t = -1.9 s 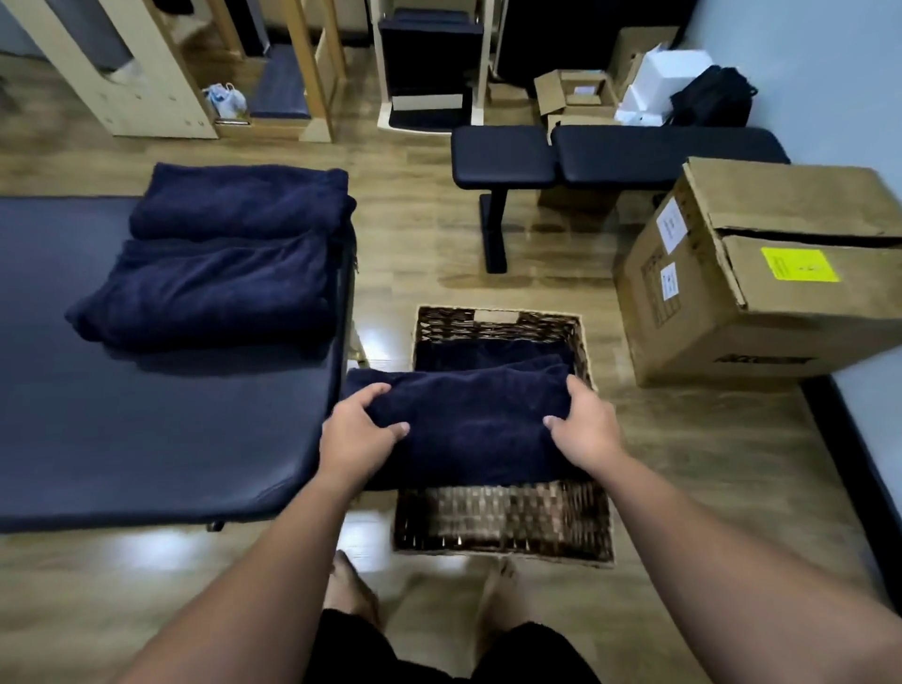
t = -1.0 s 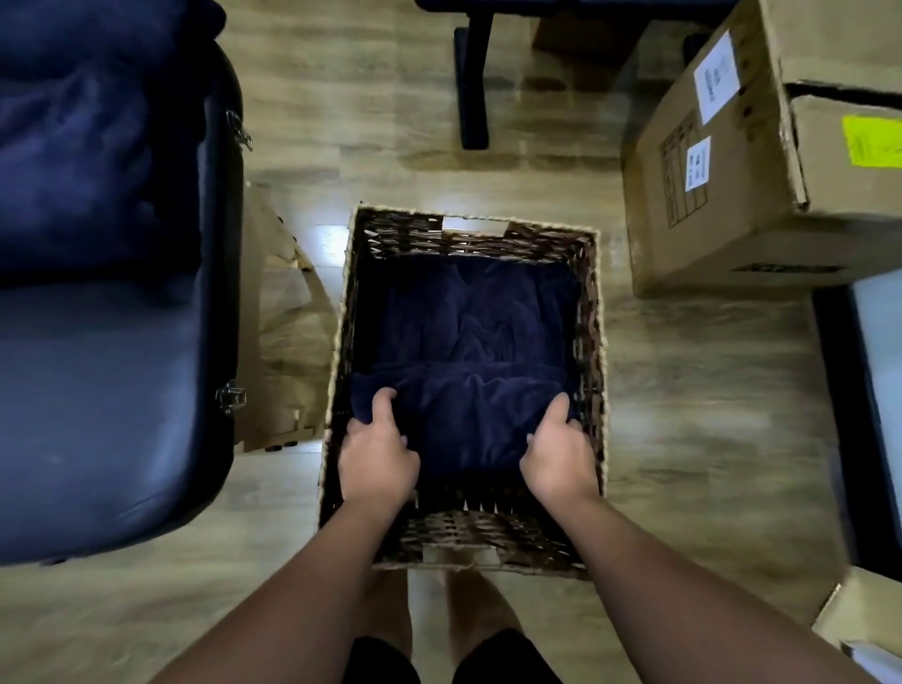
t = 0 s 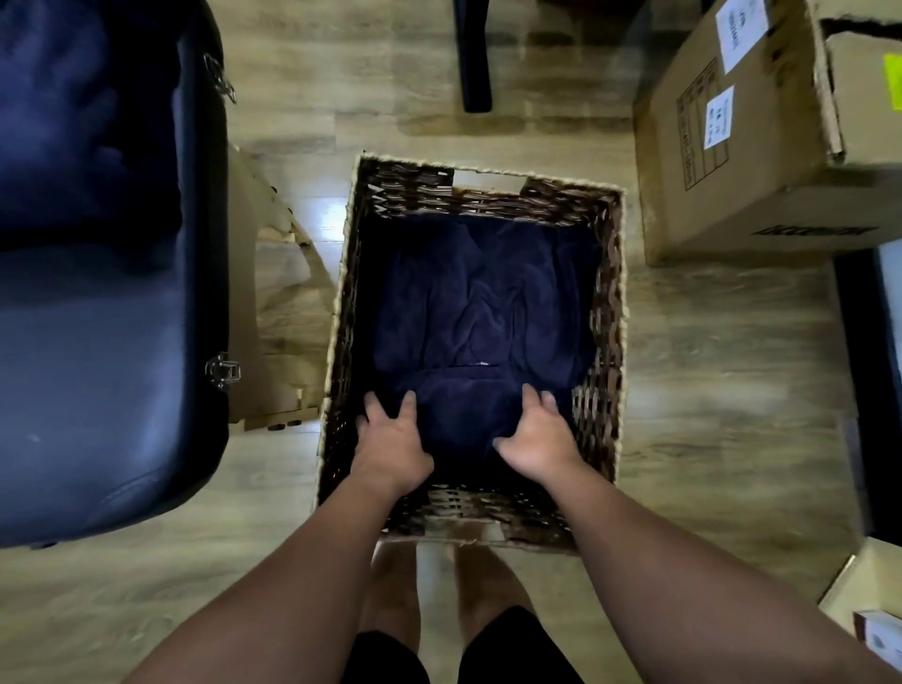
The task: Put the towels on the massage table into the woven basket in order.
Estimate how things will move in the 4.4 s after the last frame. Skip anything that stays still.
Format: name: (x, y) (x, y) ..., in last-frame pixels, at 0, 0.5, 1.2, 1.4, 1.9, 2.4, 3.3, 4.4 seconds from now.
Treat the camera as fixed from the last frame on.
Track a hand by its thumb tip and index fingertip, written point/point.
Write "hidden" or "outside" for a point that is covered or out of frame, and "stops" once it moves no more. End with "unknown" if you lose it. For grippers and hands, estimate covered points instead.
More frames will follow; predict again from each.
folded navy towel: (465, 420) (461, 425) (433, 457) (433, 457) (433, 457) (433, 457) (433, 457) hidden
folded navy towel: (63, 127) (63, 127) (63, 127) (63, 127) (82, 168) (105, 189) (355, 320) (454, 449)
left hand: (425, 456)/(406, 386) (422, 434)/(405, 409) (125, 390)/(122, 414) outside outside outside (175, 350)/(133, 263) (377, 441)/(352, 366)
right hand: (497, 438)/(529, 382) (495, 427)/(518, 390) (341, 369)/(375, 343) (174, 294)/(239, 286) (17, 118)/(96, 155) (31, 139)/(120, 24) (449, 324)/(492, 245) (539, 481)/(550, 457)

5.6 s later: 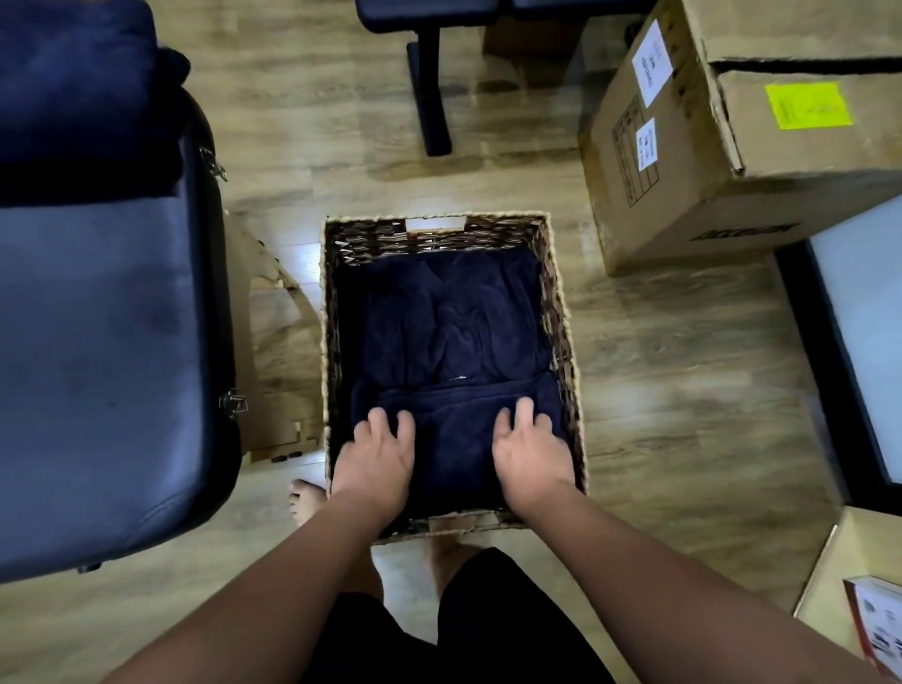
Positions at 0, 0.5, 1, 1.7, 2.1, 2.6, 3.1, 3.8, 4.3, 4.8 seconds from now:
folded navy towel: (70, 92) (70, 92) (70, 92) (70, 92) (59, 114) (101, 160) (172, 281) (443, 309) (451, 353) (446, 352)
left hand: (397, 463)/(402, 409) (395, 449)/(383, 428) (280, 374)/(250, 420) outside outside outside outside (352, 307)/(341, 271) (383, 376)/(360, 316) (402, 376)/(379, 311)
right hand: (513, 459)/(513, 409) (495, 449)/(509, 415) (390, 376)/(408, 366) (47, 186)/(118, 197) (14, 50)/(85, 2) (70, 135)/(121, 51) (192, 260)/(226, 183) (519, 294)/(540, 228) (514, 366)/(512, 323) (492, 378)/(503, 306)

